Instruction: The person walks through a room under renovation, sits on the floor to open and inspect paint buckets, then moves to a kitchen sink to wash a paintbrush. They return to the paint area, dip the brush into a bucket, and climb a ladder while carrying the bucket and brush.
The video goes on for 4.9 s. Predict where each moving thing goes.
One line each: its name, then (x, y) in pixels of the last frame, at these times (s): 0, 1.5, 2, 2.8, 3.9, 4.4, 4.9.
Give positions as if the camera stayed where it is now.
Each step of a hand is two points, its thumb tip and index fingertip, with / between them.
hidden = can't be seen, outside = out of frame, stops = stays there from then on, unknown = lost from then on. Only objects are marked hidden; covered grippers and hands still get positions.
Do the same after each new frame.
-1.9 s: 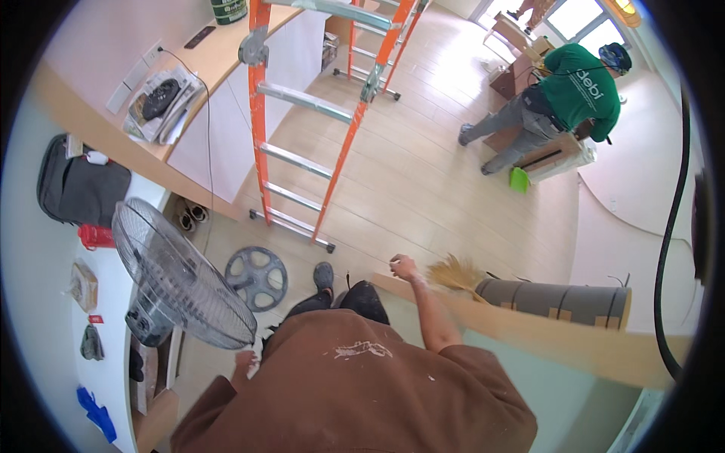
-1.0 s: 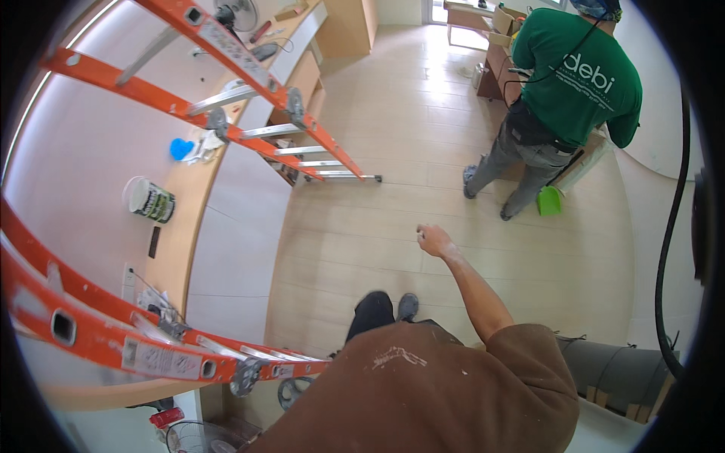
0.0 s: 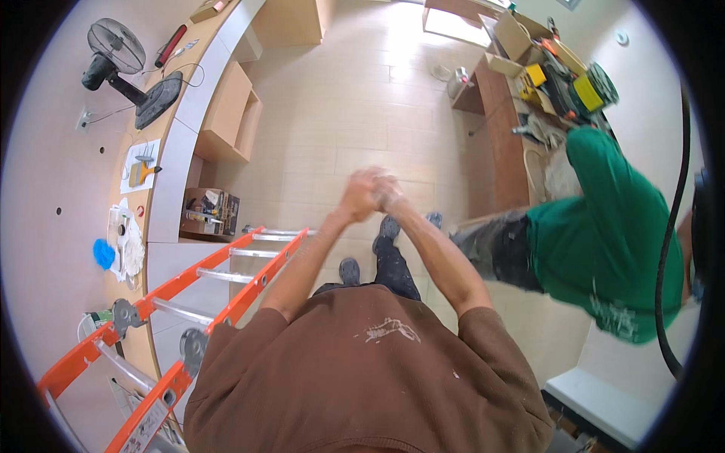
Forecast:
left hand: (388, 188)/(390, 172) (346, 29)/(345, 32) (340, 54)/(337, 59) (353, 37)/(350, 42) (342, 124)/(347, 131) (329, 109)/(328, 112) (393, 113)/(388, 119)
right hand: (370, 184)/(368, 179) (419, 107)/(419, 112) (425, 56)/(424, 62) (435, 75)/(433, 79) (384, 48)/(384, 52) (378, 60)/(380, 63) (289, 76)/(285, 77)

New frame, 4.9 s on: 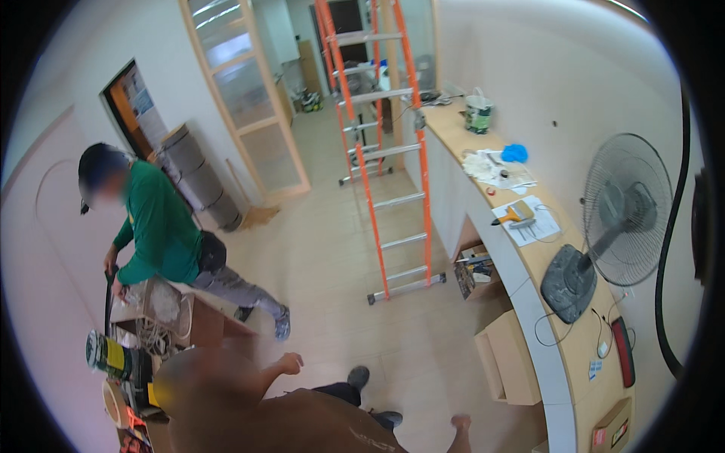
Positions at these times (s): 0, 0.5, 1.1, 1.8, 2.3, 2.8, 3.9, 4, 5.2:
left hand: (297, 368)/(302, 365) (272, 379)/(271, 375) (264, 325)/(266, 325) (237, 241)/(238, 242) (280, 128)/(282, 126) (288, 124)/(287, 125) (286, 113)/(286, 115) (285, 113)/(286, 115) (283, 89)/(283, 90)
right hand: (449, 416)/(454, 415) (396, 356)/(397, 361) (369, 293)/(371, 293) (300, 183)/(300, 185) (300, 156)/(300, 159) (298, 135)/(299, 138) (339, 106)/(340, 108) (337, 103)/(338, 105) (329, 86)/(330, 87)

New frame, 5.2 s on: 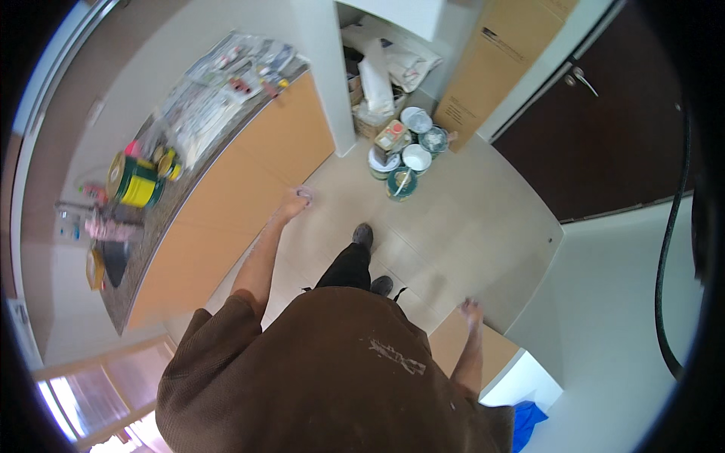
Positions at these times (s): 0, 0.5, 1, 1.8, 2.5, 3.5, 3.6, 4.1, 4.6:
left hand: (307, 198)/(311, 193) (323, 206)/(325, 204) (386, 212)/(384, 209) (421, 281)/(413, 279) (434, 318)/(429, 314) (426, 237)/(422, 236) (415, 233)/(410, 231) (396, 203)/(390, 200) (408, 196)/(408, 200)
right hand: (465, 298)/(464, 301) (453, 282)/(450, 283) (509, 231)/(507, 233) (489, 196)/(488, 198) (485, 189)/(485, 189) (432, 169)/(424, 164) (421, 174)/(410, 168) (409, 180)/(395, 175) (409, 182)/(396, 177)

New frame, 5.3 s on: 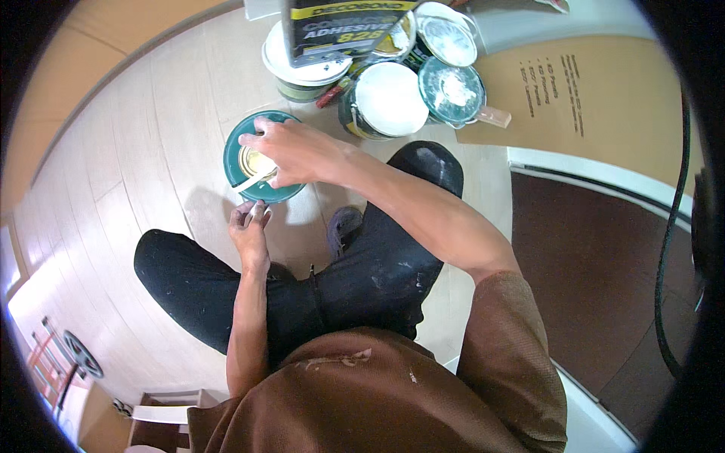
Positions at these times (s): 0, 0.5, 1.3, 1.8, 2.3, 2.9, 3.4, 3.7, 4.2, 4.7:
green paint can with teal lid and white handle: (264, 159) (274, 144) (269, 133) stops
small tin with gold lid: (257, 161) (264, 146) (262, 131) stops
paint-stained teal lid: (451, 89) (451, 89) (451, 89) (451, 89) (451, 89) (451, 89) (451, 89) (451, 89) (445, 104) (450, 113)
left hand: (260, 202)/(258, 203) (257, 187)/(251, 187) (257, 174)/(254, 180) (370, 138)/(369, 133) (338, 117)/(335, 115) (389, 172)/(387, 170) (399, 188)/(402, 191) (437, 151)/(441, 141) (424, 111)/(429, 101) (430, 112)/(437, 102)
right hand: (277, 178)/(246, 137) (281, 169)/(260, 124) (431, 36)/(434, 35) (509, 203)/(516, 184) (479, 302)/(504, 278) (473, 324)/(498, 294) (495, 273)/(517, 242) (499, 233)/(514, 203) (498, 207)/(513, 181) (511, 229)/(521, 208)

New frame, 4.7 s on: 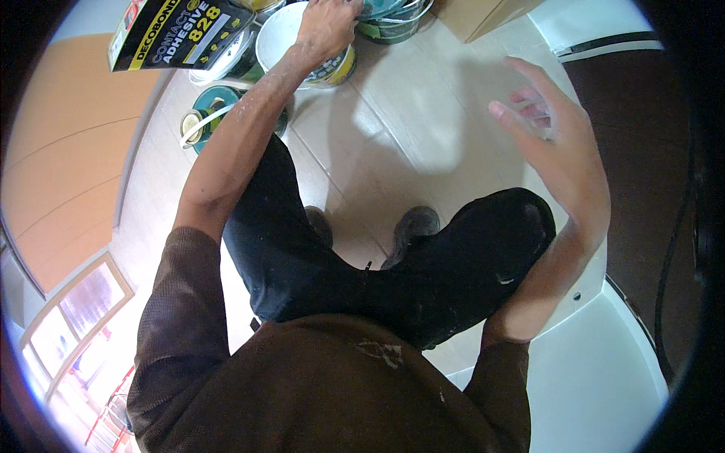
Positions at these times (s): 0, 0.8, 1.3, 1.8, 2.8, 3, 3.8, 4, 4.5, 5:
open paint bucket with white interior: (300, 45) (300, 45) (300, 45) (315, 49) (330, 87) (330, 84) (320, 67) (316, 63) (320, 64) (330, 73)
paint-stained teal lid: (383, 6) outside outside stops
left hand: (353, 19)/(356, 4) outside (361, 50)/(341, 45) (320, 90)/(308, 84) (319, 115)/(324, 106) (317, 112)/(324, 103) (315, 102)/(325, 93) stops
right hand: (499, 109)/(513, 68) (451, 96)/(459, 48) (463, 96)/(469, 48) (456, 104)/(456, 55) (437, 100)/(437, 51) (443, 97)/(438, 50) (447, 103)/(451, 53) (447, 108)/(449, 55) (446, 105)/(448, 54) (440, 101)/(442, 50)

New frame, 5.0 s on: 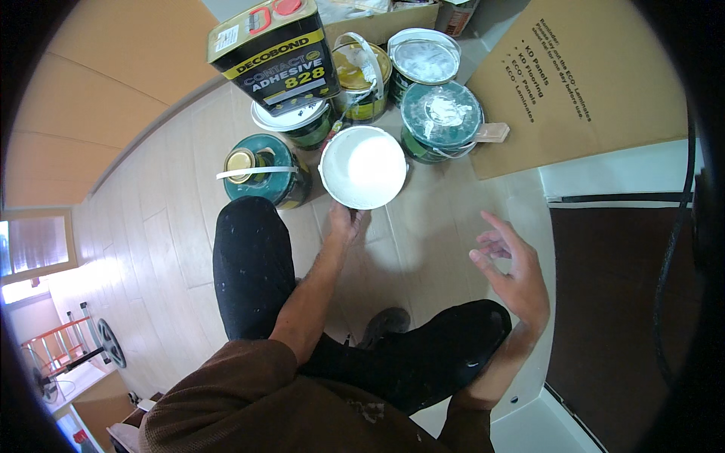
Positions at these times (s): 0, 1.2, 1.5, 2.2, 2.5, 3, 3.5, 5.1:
Decobond contact adhesive tin: (275, 59) (275, 59) (277, 53) (172, 80) (185, 110) (217, 52) (261, 57) (269, 59)
left hand: (343, 189)/(352, 185) (236, 103)/(181, 86) (267, 72)/(251, 31) (169, 73)/(142, 64) (185, 102)/(159, 97) (208, 49)/(180, 38) (250, 75)/(215, 56) (408, 73)/(400, 55)
right hand: (476, 254)/(488, 215) (475, 249)/(485, 209) (475, 256)/(487, 218) (466, 250)/(475, 212) (457, 248)/(466, 210) (470, 260)/(485, 226) stops

